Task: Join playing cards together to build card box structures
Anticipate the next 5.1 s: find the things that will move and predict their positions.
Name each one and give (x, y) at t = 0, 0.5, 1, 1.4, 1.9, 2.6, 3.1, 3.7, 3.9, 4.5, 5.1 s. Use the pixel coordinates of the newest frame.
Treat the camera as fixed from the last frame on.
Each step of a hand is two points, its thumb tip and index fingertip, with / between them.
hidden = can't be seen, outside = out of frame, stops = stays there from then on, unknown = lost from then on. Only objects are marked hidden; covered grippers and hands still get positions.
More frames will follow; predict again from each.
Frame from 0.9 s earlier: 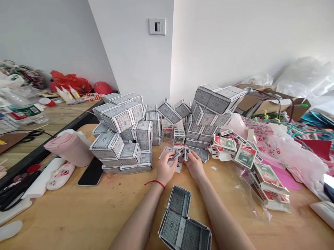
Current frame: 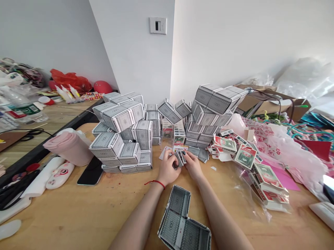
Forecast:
left hand: (176, 167)/(177, 166) (177, 166)/(176, 156) (177, 165)/(177, 155) (180, 167)/(180, 154) (178, 157)/(177, 158) (182, 163)/(178, 150) (180, 164)/(179, 151) (176, 163)/(176, 150) (176, 163)/(176, 150) (177, 165)/(179, 152) (174, 163)/(174, 151)
right hand: (185, 154)/(181, 152) (180, 157)/(179, 152) (180, 158)/(178, 154) (180, 158)/(181, 151) (179, 164)/(181, 151) (184, 157)/(183, 149) (184, 162)/(182, 148) (182, 158)/(177, 158) (183, 155)/(180, 161) (183, 155)/(186, 166) (183, 156)/(181, 160)

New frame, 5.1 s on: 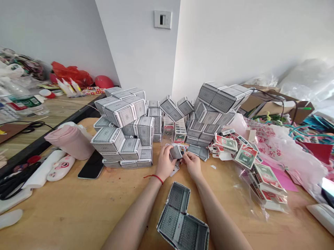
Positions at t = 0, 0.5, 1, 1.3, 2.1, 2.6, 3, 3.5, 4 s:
folded grey-backed playing card piece: (176, 152) (178, 153) (177, 159) (176, 160) (178, 159) (177, 159) (178, 158) (183, 154) (191, 152)
left hand: (174, 160)/(174, 148) (173, 153)/(173, 151) (173, 153)/(174, 150) (172, 153)/(172, 151) (178, 157)/(179, 157) (174, 155)/(175, 159) (176, 154)/(175, 166) (181, 158)/(179, 165) (163, 149)/(170, 157)
right hand: (183, 153)/(181, 158) (183, 154)/(181, 151) (182, 155)/(180, 156) (180, 154)/(178, 160) (182, 153)/(181, 159) (180, 153)/(178, 158) (183, 153)/(180, 160) (189, 150)/(188, 154) (194, 150)/(200, 149)

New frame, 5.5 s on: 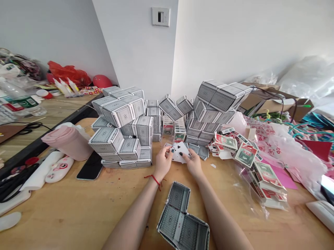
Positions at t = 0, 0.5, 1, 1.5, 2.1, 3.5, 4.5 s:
left hand: (172, 153)/(172, 148) (175, 153)/(176, 154) (175, 153)/(176, 155) (175, 153)/(175, 154) (174, 153)/(176, 152) (174, 155)/(176, 156) (173, 154)/(177, 154)

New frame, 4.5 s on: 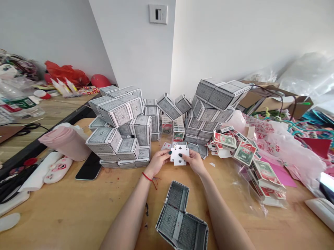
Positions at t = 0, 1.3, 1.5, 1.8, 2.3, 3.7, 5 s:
left hand: (172, 153)/(176, 154) (173, 153)/(171, 157) (172, 152)/(171, 157) (172, 152)/(171, 157) (173, 154)/(170, 161) (171, 153)/(170, 155) (174, 156)/(173, 159)
right hand: (181, 156)/(180, 153) (176, 158)/(177, 157) (175, 158)/(176, 155) (176, 156)/(177, 151) (178, 155)/(179, 151) (181, 155)/(179, 155) (181, 154)/(179, 155)

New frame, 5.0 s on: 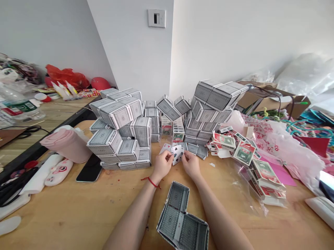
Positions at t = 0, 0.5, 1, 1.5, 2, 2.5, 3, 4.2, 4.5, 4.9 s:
pair of playing cards with four of clubs on top: (177, 153) (178, 154) (180, 155) (176, 152) (176, 152) (176, 156) (171, 161) (173, 156) stops
left hand: (174, 157)/(173, 160) (174, 156)/(174, 159) (177, 159)/(177, 162) (173, 155)/(172, 158) (171, 153)/(170, 155) (172, 155)/(172, 158) (177, 156)/(177, 153) (170, 152)/(171, 148) (169, 153)/(171, 150) (168, 153)/(171, 153)
right hand: (182, 154)/(179, 156) (183, 154)/(182, 149) (186, 153)/(185, 154) (182, 155)/(180, 155) (185, 151)/(180, 153) (181, 156)/(175, 157) (174, 160)/(176, 166) (177, 155)/(174, 150) (178, 155)/(175, 153) (177, 155)/(174, 153)

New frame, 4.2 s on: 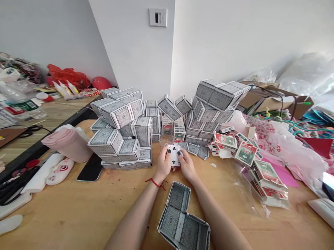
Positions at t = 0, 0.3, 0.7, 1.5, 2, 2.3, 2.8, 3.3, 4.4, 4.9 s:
pair of playing cards with four of clubs on top: (174, 156) (174, 157) (173, 157) (174, 158) (174, 158) (174, 157) (174, 156) (175, 158) (175, 161) (176, 164)
left hand: (171, 152)/(172, 147) (170, 152)/(172, 149) (169, 153)/(172, 153) (169, 153)/(173, 147) (170, 153)/(171, 144) (170, 153)/(171, 144) (169, 153)/(172, 146) (171, 153)/(174, 151) (170, 155)/(174, 155) (173, 158)/(176, 159)
right hand: (178, 154)/(175, 150) (179, 154)/(176, 153) (178, 155)/(175, 153) (178, 155)/(175, 147) (178, 156)/(177, 145) (178, 156)/(178, 145) (177, 156)/(175, 146) (179, 155)/(179, 154) (180, 157)/(180, 156) (179, 157)/(180, 160)

